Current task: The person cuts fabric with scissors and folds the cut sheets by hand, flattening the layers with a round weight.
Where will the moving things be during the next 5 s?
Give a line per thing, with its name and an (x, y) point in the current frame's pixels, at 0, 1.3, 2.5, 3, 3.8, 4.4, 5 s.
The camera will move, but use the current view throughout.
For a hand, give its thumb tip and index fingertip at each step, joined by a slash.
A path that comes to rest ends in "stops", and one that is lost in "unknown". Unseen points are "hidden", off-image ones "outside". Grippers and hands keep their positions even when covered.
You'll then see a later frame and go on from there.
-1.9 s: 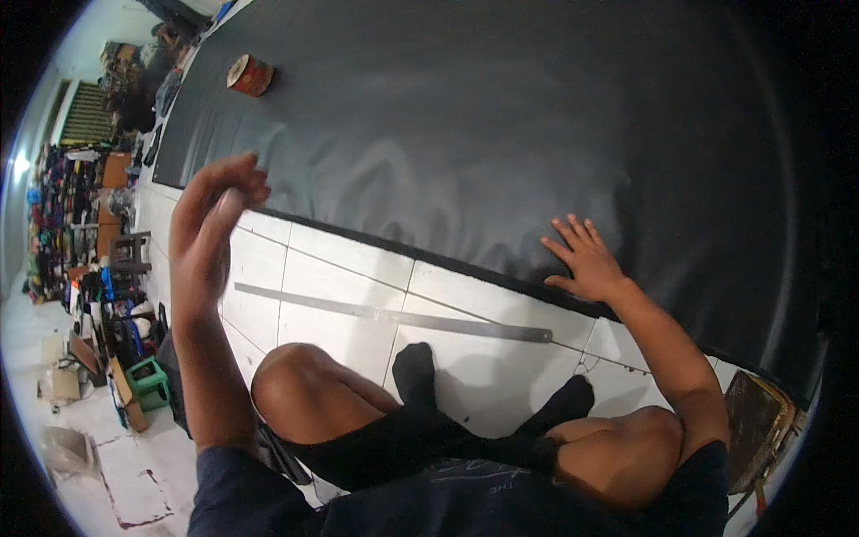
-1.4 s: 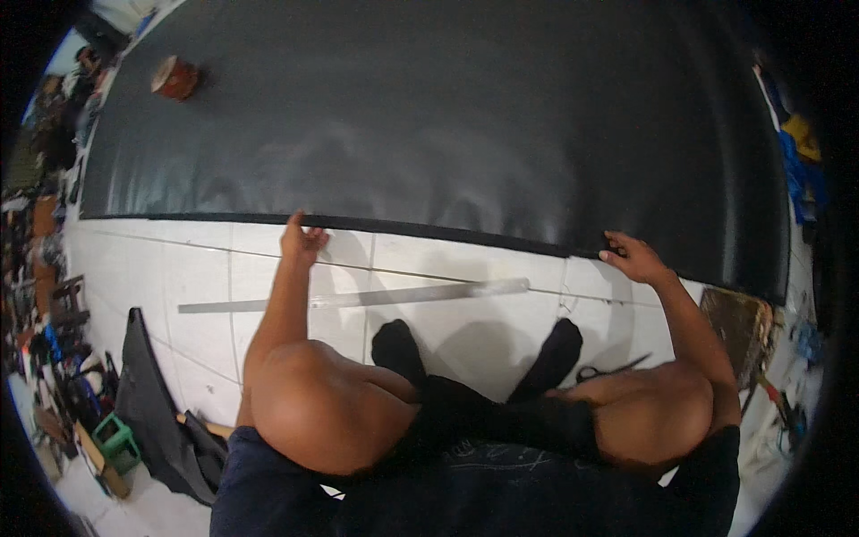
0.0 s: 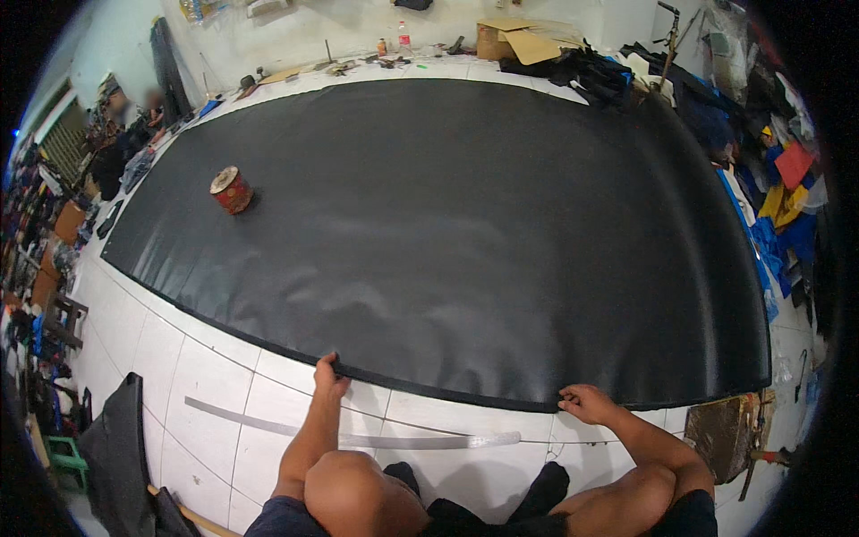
large black-handled scissors: hidden hidden (639, 450) (602, 427) (555, 443) (552, 437) (555, 417)
large black fabric sheet: (456, 215) (485, 232) (561, 269) stops
left hand: (335, 353)/(337, 354) (334, 367)/(330, 373) (515, 398)/(515, 364) (528, 417)/(539, 400) (533, 418)/(539, 406) (523, 431)/(538, 409) (521, 436)/(534, 408)
right hand: (561, 406)/(564, 395) (578, 381)/(580, 374) (574, 527)/(567, 525) (588, 494)/(593, 472) (534, 466)/(535, 470) (531, 464)/(532, 477) (538, 439)/(535, 456)

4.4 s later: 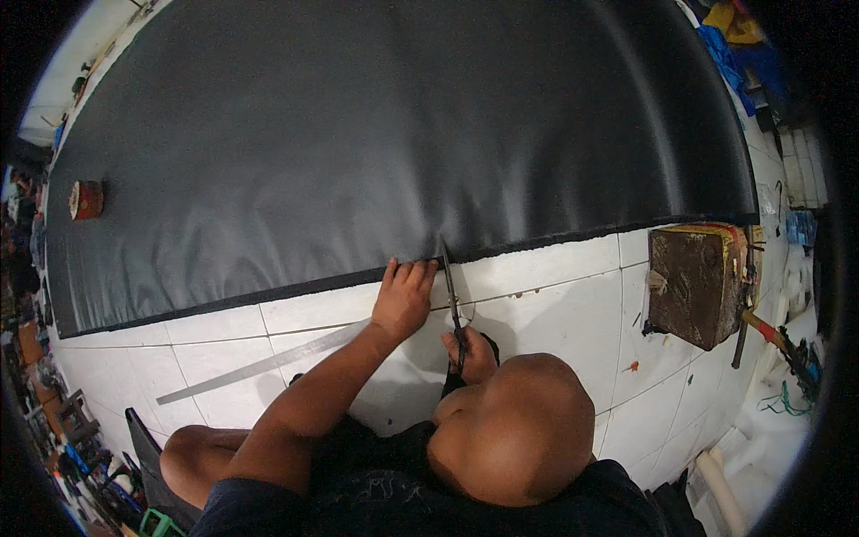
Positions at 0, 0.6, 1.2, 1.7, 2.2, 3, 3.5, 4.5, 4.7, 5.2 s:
large black-handled scissors: (454, 302) (447, 277) (443, 251) (433, 212) (428, 168) (419, 124) (413, 90) (395, 23) (391, 8) (390, 14)
left hand: (424, 293)/(432, 262) (424, 299)/(428, 261) (429, 303)/(432, 266) (425, 310)/(428, 272) (428, 313)/(432, 270) (459, 310)/(453, 257) (448, 306)/(451, 263) (447, 306)/(453, 267) (447, 306)/(453, 268) (413, 91)/(382, 62)
right hand: (444, 335)/(454, 349) (439, 305)/(447, 323) (437, 282)/(446, 299) (426, 235)/(433, 260) (418, 183)/(428, 214) (403, 142)/(415, 169) (404, 102)/(414, 132) (383, 28)/(392, 50) (378, 8)/(386, 29) (379, 20)/(386, 40)

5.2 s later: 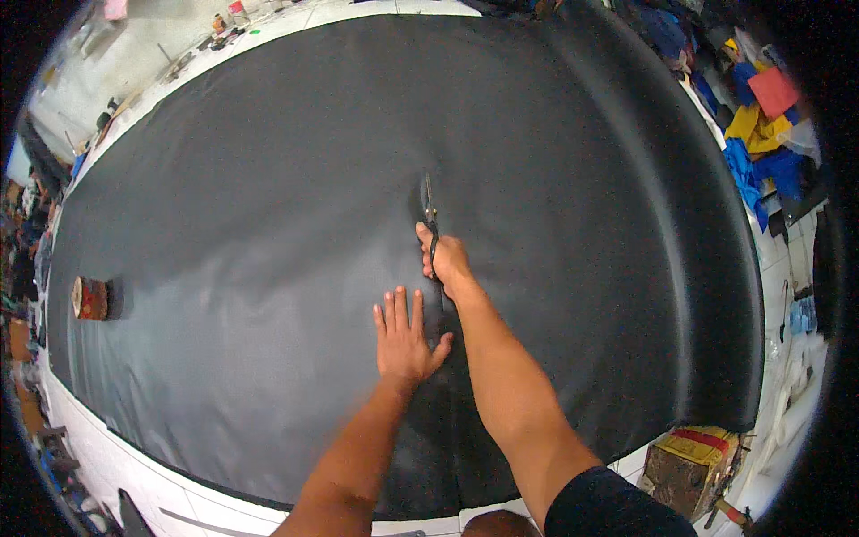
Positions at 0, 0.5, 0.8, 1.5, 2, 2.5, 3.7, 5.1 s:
large black-handled scissors: (431, 215) (428, 166) (422, 127) (411, 83) (410, 77) (402, 48) (403, 34) (399, 6)
left hand: (448, 331)/(417, 288) (447, 348)/(418, 310) (447, 358)/(418, 317) (446, 360)/(415, 322) (392, 124)/(374, 107) (392, 134)/(374, 117) (392, 136)/(374, 117) unknown
right hand: (417, 224)/(423, 251) (420, 235)/(428, 262) (417, 191)/(426, 219) (400, 117)/(412, 141) (406, 127)/(416, 150) (405, 105)/(412, 126) (402, 74)/(410, 94) (394, 21)/(399, 34)

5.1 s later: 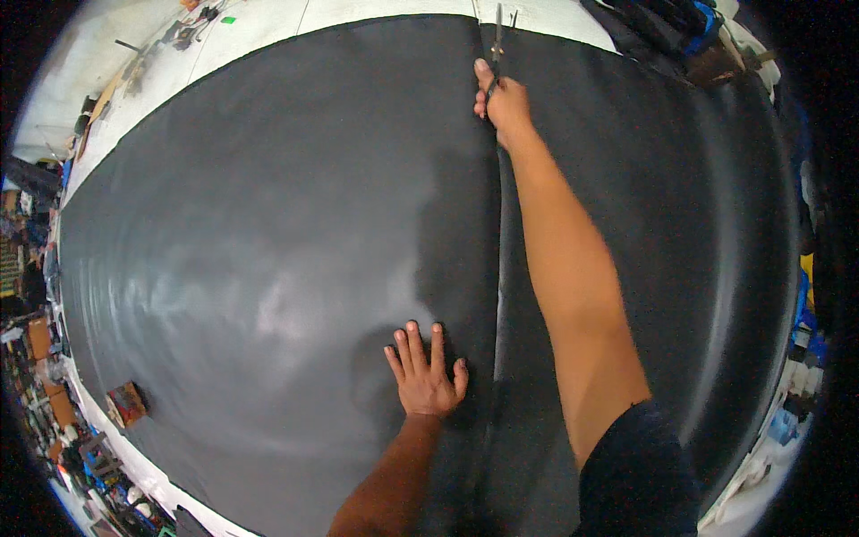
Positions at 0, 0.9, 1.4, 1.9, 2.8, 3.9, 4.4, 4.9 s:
large black-handled scissors: (497, 51) (566, 453) outside outside outside stops
large black fabric sheet: (638, 275) (638, 275) (638, 275) (638, 275) (613, 490) hidden hidden hidden
right hand: (473, 63)/(479, 90) (538, 461)/(567, 461) outside outside outside unknown

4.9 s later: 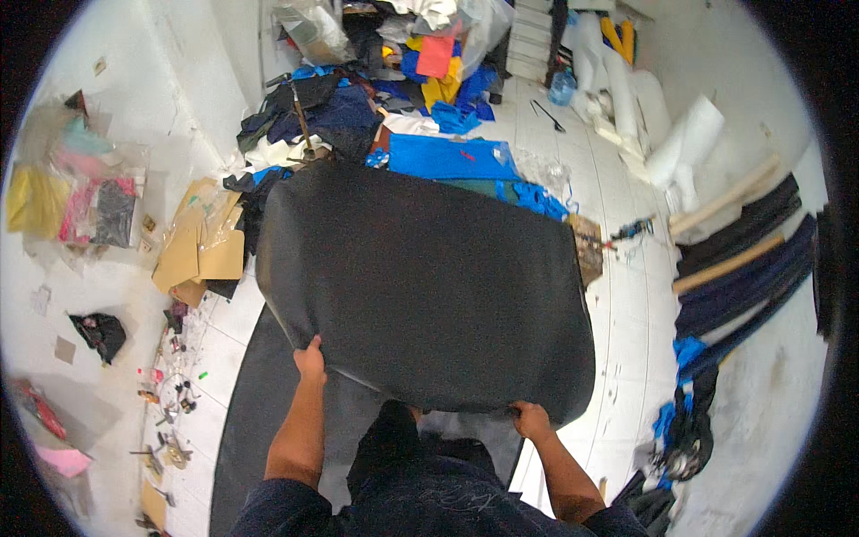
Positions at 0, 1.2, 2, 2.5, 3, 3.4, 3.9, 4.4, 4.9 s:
large black fabric sheet: (429, 289) (390, 437) (383, 472) (384, 461) (394, 422) (381, 417) (362, 416) (388, 403) (402, 413)
left hand: (313, 338)/(304, 342) (253, 523)/(256, 528) outside outside (272, 517)/(276, 507) (266, 506)/(257, 501) (262, 500)/(250, 497) (305, 516)/(311, 515) (311, 516)/(313, 512)
right hand: (513, 414)/(510, 406) outside outside outside outside outside outside outside outside

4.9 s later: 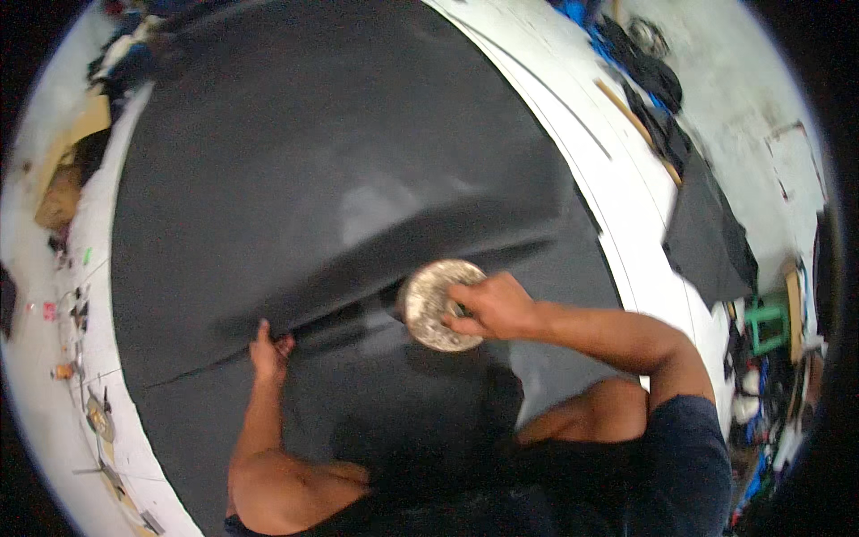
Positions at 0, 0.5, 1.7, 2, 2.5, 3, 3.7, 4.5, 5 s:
round red can weight: (442, 306) (455, 386) stops
large black fabric sheet: (336, 154) (357, 173) (408, 145) (413, 147) (411, 155) (378, 213) (280, 230) (260, 190) (294, 163)
left hand: (274, 318)/(282, 324) (265, 324)/(272, 331) (247, 355)/(250, 361) (253, 352)/(258, 361) (237, 362)/(239, 364) (250, 362)/(248, 374) (236, 357)/(244, 371) (252, 360)/(233, 354) (296, 364)/(278, 343)
right hand: (455, 320)/(468, 299) (458, 402)/(463, 377) (579, 234)/(591, 245) (588, 236)/(592, 250) (590, 236)/(597, 241) (587, 235)/(599, 229) (491, 291)/(482, 277) (493, 291)/(488, 276) (461, 383)/(454, 356)

